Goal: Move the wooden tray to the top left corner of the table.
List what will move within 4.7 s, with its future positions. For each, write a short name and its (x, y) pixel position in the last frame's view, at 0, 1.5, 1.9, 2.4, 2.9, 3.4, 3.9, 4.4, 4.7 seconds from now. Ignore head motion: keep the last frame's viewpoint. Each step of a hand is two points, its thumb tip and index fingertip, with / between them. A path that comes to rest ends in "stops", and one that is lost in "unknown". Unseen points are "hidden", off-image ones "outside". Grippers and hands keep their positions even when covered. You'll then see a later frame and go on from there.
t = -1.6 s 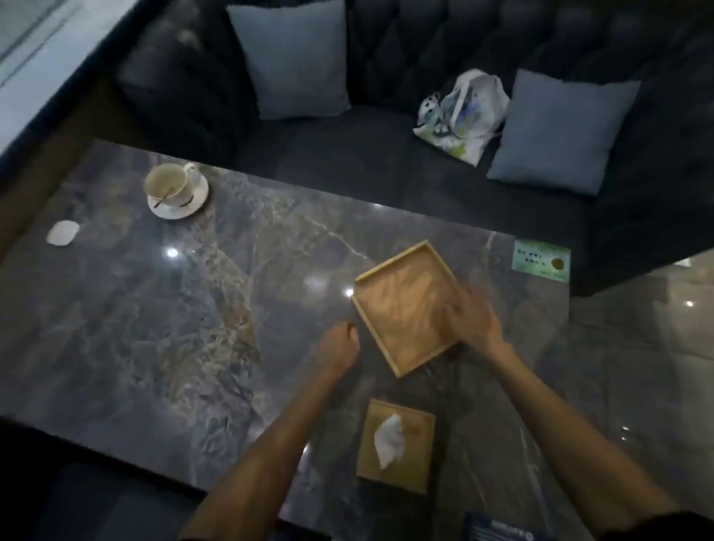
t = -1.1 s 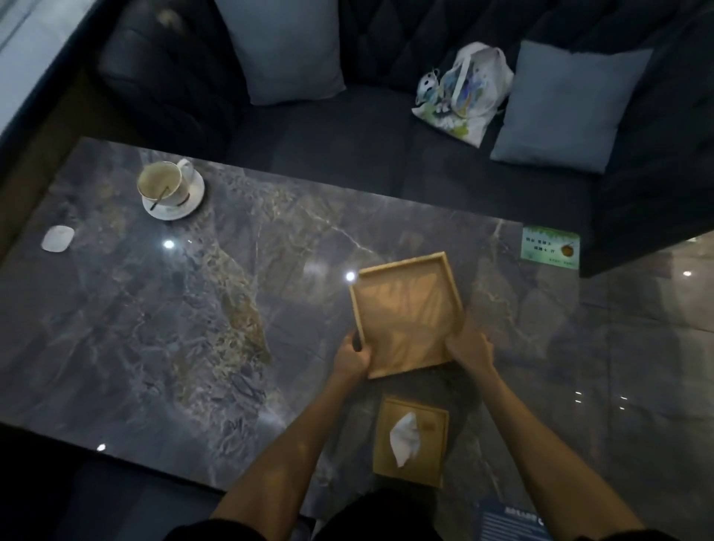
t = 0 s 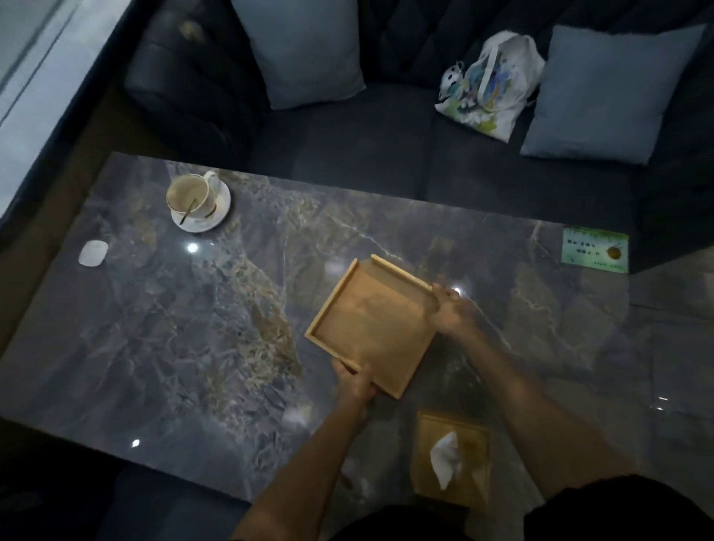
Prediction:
square wooden tray: (377, 326) (183, 368) (86, 362) (87, 321) (86, 319) (86, 314) (61, 307) stops
left hand: (372, 365)/(344, 352) (120, 419)/(125, 420) (47, 409)/(22, 401) unknown
right hand: (432, 307)/(438, 284) (205, 368)/(208, 350) (93, 327)/(97, 324) (88, 272)/(92, 270) (91, 276)/(104, 266) (76, 312)/(100, 289) (36, 337)/(62, 318) (133, 357)/(171, 323) (275, 391)/(299, 358)

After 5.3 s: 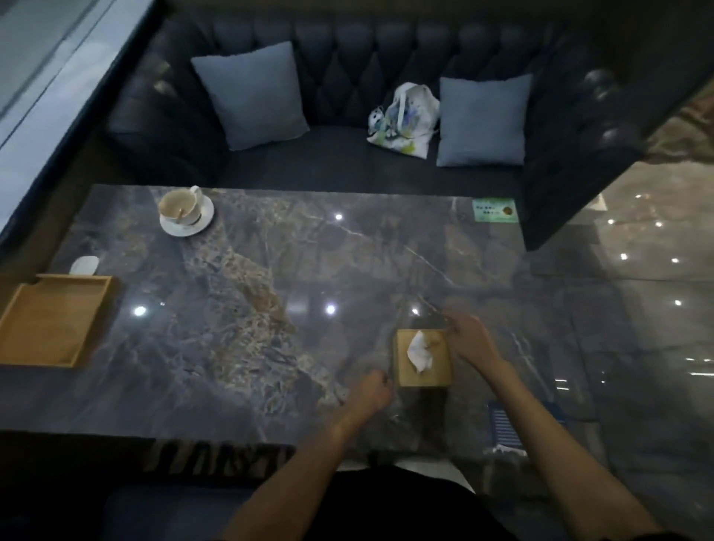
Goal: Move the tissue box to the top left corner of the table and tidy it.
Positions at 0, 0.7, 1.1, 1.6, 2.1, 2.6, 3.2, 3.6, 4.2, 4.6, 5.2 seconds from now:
wooden tissue box: (423, 357) (432, 353) (432, 352) (416, 360) (303, 381) (278, 388) (275, 387) (269, 379) (202, 367) (108, 388) outside
left hand: (389, 384)/(387, 395) (435, 362)/(420, 352) (437, 345)/(413, 350) unknown
right hand: (449, 332)/(442, 316) (464, 359)/(454, 342) (463, 350)/(459, 337) (427, 356)/(430, 347) (311, 378)/(317, 365) (277, 383)/(291, 370) (295, 386)/(297, 373) (292, 378)/(292, 365) (216, 365)/(211, 361) (116, 374)/(118, 368) outside

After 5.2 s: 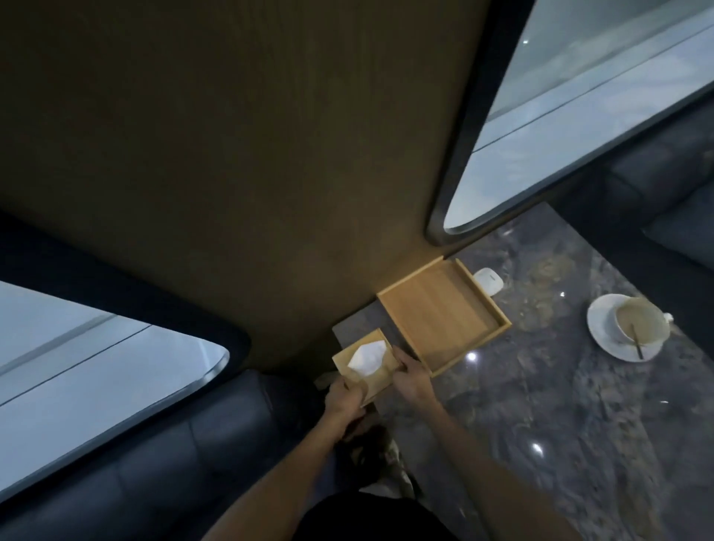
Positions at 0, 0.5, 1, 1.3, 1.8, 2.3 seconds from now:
wooden tissue box: (367, 365) (362, 325) stops
left hand: (363, 389)/(354, 377) (358, 349)/(356, 336) (352, 341)/(348, 333) (352, 334)/(343, 325) (358, 333)/(350, 318) (352, 350)/(341, 319)
right hand: (394, 371)/(390, 352) (395, 326)/(395, 319) (409, 317)/(409, 309) (459, 351)/(461, 347) (442, 349)/(447, 349) (375, 344)/(376, 316)

